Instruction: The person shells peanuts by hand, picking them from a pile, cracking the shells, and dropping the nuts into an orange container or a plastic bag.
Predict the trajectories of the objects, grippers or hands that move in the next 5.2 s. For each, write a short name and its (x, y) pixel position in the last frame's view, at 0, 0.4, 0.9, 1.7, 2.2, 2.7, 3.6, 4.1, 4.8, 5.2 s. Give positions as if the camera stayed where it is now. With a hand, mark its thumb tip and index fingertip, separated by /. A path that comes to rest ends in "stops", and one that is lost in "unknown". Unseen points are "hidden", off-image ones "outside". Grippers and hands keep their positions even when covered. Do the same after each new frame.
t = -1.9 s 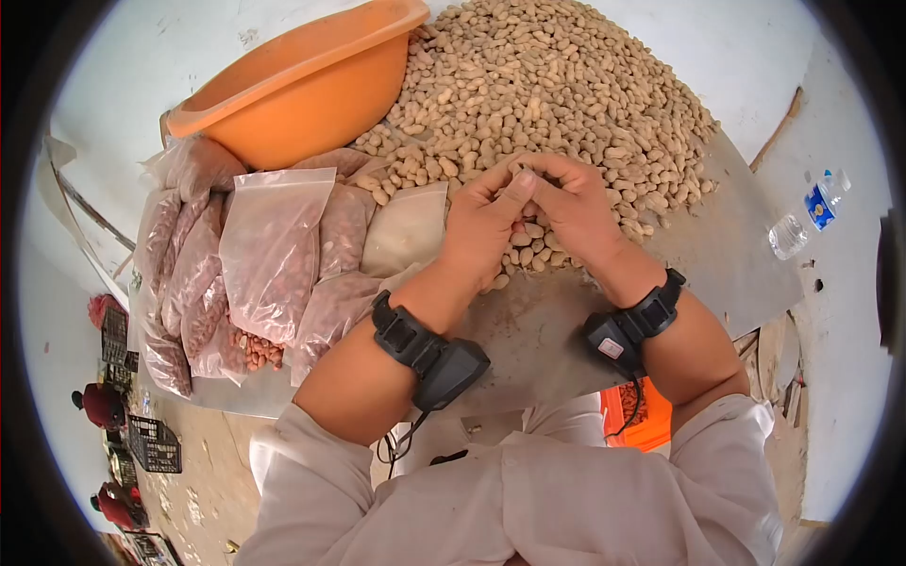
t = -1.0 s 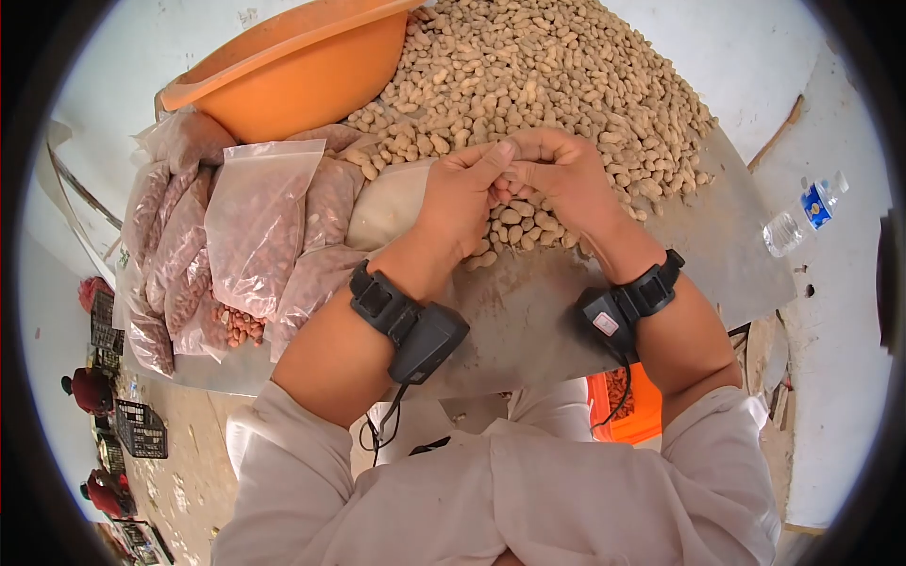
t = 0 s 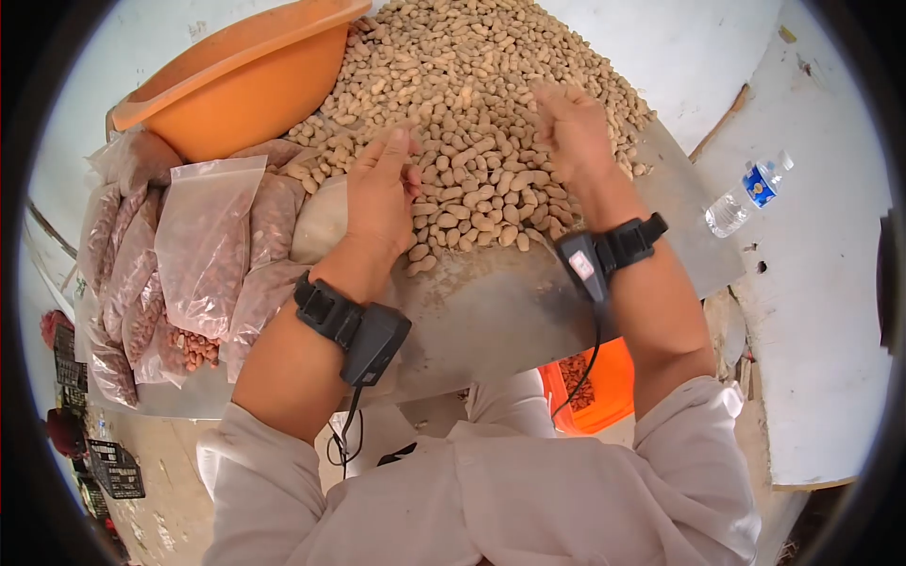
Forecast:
peanut pod: hidden (514, 161) (483, 174) (474, 170) (430, 132) (441, 149) (441, 153) (431, 160) hidden hidden
left hand: (401, 130)/(412, 125) (413, 136)/(421, 124) (478, 181)/(486, 170) (472, 173)/(476, 153) (423, 137)/(435, 128) (447, 168)/(447, 170) (418, 143)/(437, 142) (417, 160)/(425, 161) (379, 142)/(391, 134) (379, 139)/(392, 131)
right hand: (535, 97)/(539, 104) (533, 175)/(520, 159) (492, 190)/(489, 169) (570, 195)/(553, 163) (445, 130)/(434, 124) (440, 149)/(442, 168) (457, 150)/(454, 136) (444, 164)/(434, 145) (464, 164)/(463, 169) (431, 209)/(425, 198)

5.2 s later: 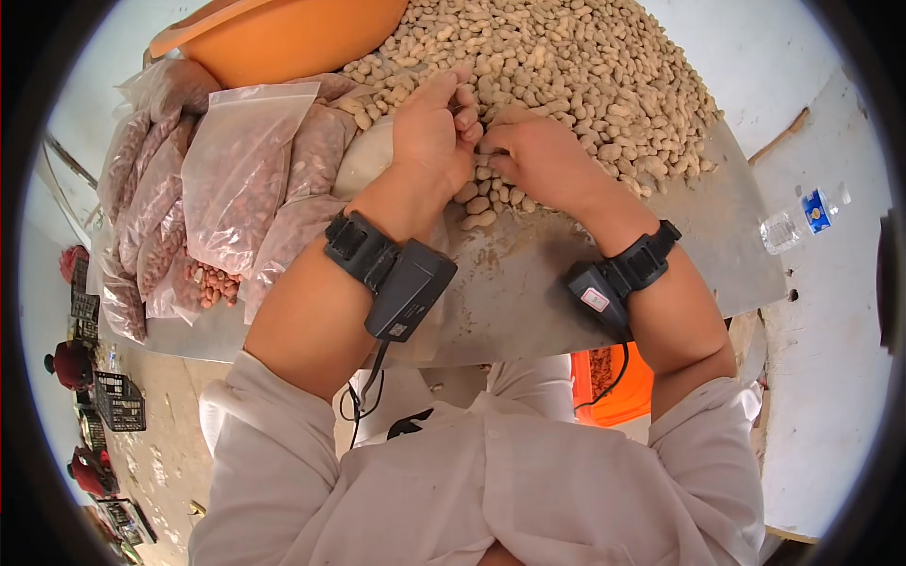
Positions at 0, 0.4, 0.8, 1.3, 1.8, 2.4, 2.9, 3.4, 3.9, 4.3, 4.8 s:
handful of red peanut kernels: hidden hidden hidden hidden hidden hidden (496, 124) (493, 130) (478, 128) (468, 126) hidden
peanut pod: (483, 158) (535, 99) (530, 91) (528, 97) (521, 107) (518, 102) (518, 96) (514, 104) hidden hidden hidden
peanut pod: hidden hidden hidden hidden hidden hidden hidden hidden hidden (537, 142) (544, 92)
left hand: (453, 76)/(467, 71) (516, 94)/(523, 97) (518, 94)/(523, 90) (528, 99)/(530, 96) (520, 94)/(524, 106) (514, 91)/(519, 105) (492, 96)/(508, 101) (498, 103)/(504, 110) (491, 94)/(502, 83) (452, 86)/(476, 84) (478, 87)/(499, 93)
right hand: (498, 160)/(493, 148) (536, 107)/(527, 87) (533, 97)/(521, 90) (532, 106)/(518, 89) (523, 116)/(515, 96) (526, 109)/(529, 97) (529, 108)/(519, 83) (526, 117)/(515, 91) (576, 81)/(573, 66) (552, 151)/(534, 138) (564, 95)/(559, 85)

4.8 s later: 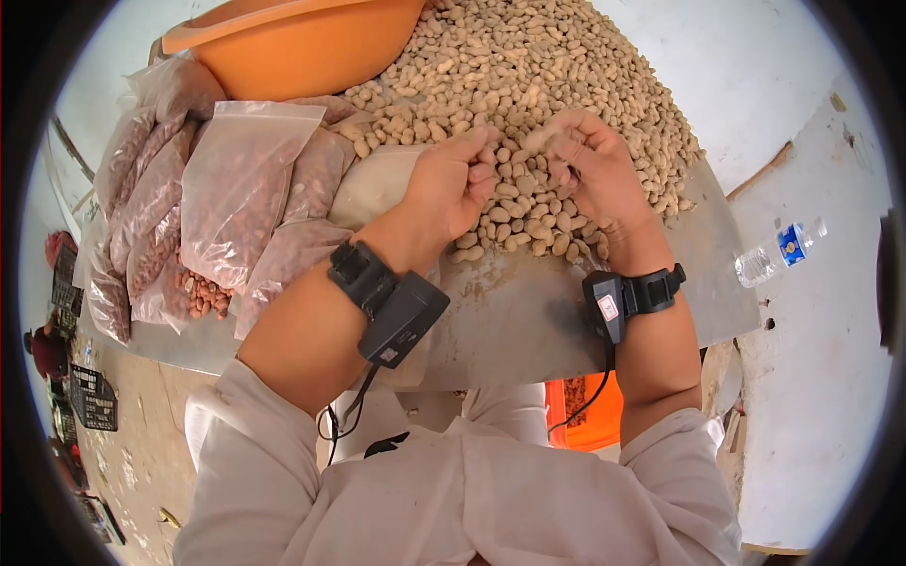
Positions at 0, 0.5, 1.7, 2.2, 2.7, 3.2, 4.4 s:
peanut pod: (538, 139) (509, 131) (524, 140) (510, 148) (500, 154) (510, 144) (498, 150)
left hand: (476, 128)/(495, 135) (505, 133)/(515, 134) (517, 145)/(528, 140) (494, 149)/(505, 151) (492, 154)/(504, 157) (509, 149)/(507, 151) (495, 154)/(492, 156)
right hand: (556, 142)/(552, 133) (530, 143)/(522, 130) (536, 142)/(524, 142) (530, 148)/(523, 142) (521, 156)/(519, 144) (528, 148)/(523, 144) (508, 150)/(502, 145)

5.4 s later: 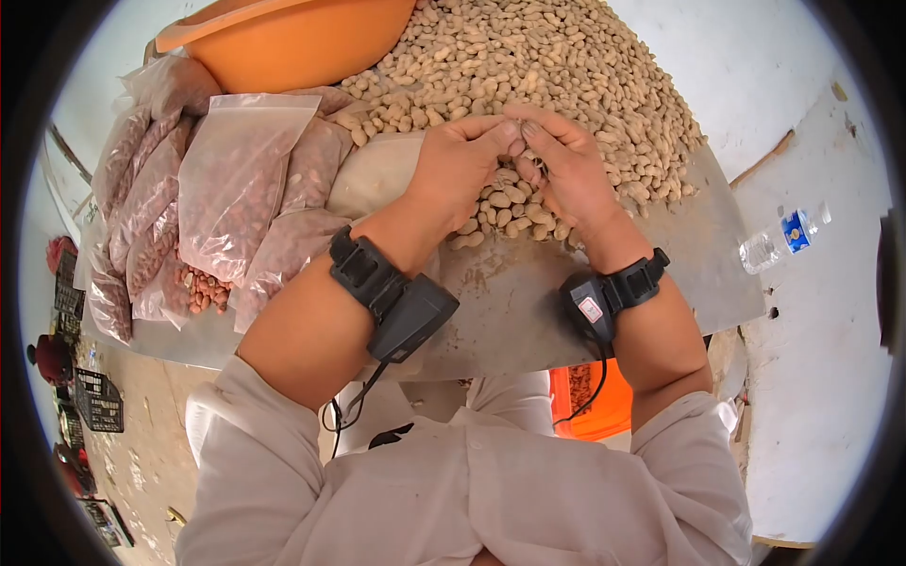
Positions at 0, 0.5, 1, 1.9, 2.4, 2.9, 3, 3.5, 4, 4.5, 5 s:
peanut pod: (518, 126) (521, 129) (519, 126) (521, 127) (523, 129) (533, 140) (539, 140) hidden hidden hidden hidden
left hand: (513, 126)/(523, 131) (516, 124)/(525, 138) (504, 121)/(519, 120) (522, 151)/(526, 120) (523, 144)/(518, 138) (516, 125)/(512, 124) (494, 113)/(488, 115) (438, 95)/(442, 95) (436, 90)/(433, 98) (459, 104)/(457, 106) (450, 106)/(456, 91)
right hand: (526, 129)/(506, 115) (524, 138)/(506, 120) (537, 127)/(532, 119) (526, 123)/(518, 132) (530, 119)/(530, 136) (543, 117)/(532, 121) (547, 119)/(535, 118) (493, 167)/(490, 156) (495, 161)/(500, 156) (671, 409)/(674, 406) (660, 397)/(663, 395)

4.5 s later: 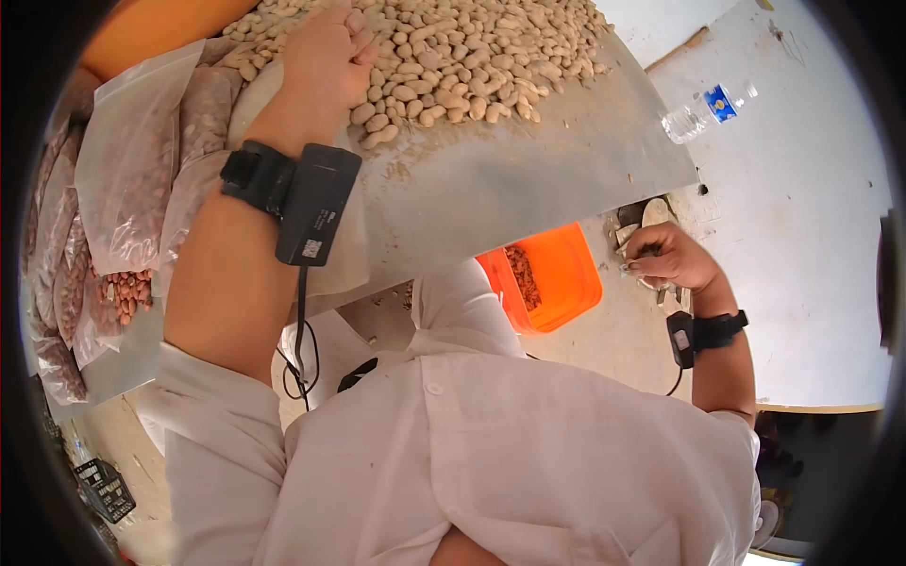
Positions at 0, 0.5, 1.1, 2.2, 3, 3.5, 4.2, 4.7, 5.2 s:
peanut pod: hidden hidden hidden hidden hidden (375, 53) (388, 7) (399, 8) (394, 11)
left hand: (353, 3)/(351, 5) (343, 7)/outside outside outside outside outside outside outside/(402, 9) (400, 9)/(412, 19)
right hand: (635, 268)/(636, 266) (617, 264)/(618, 263) (422, 54)/(424, 37) (426, 69)/(418, 57) (402, 59)/(394, 55) (399, 58)/(389, 56) (402, 11)/(400, 6) outside/(394, 3) (396, 8)/(377, 16)

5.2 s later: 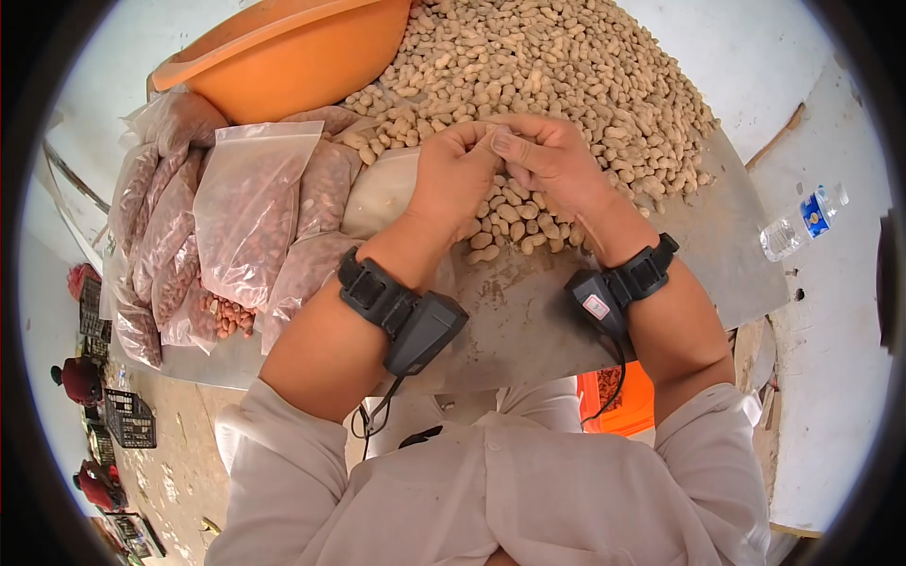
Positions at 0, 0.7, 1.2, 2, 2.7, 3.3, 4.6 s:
peanut pod: (497, 136) (499, 130) (505, 127) (508, 112) hidden hidden hidden
peanut pod: hidden hidden hidden hidden hidden (481, 144) (504, 131)
left hand: (503, 133)/(514, 144) (490, 120)/(502, 142) (482, 114)/(502, 123) (474, 124)/(484, 132) (441, 107)/(450, 105) (440, 104)/(449, 103) (501, 125)/(504, 131)
right hand: (496, 137)/(482, 136) (498, 136)/(481, 117) (514, 126)/(502, 112) (522, 126)/(515, 112) (503, 163)/(504, 160) (493, 144)/(487, 135) (511, 140)/(503, 143)

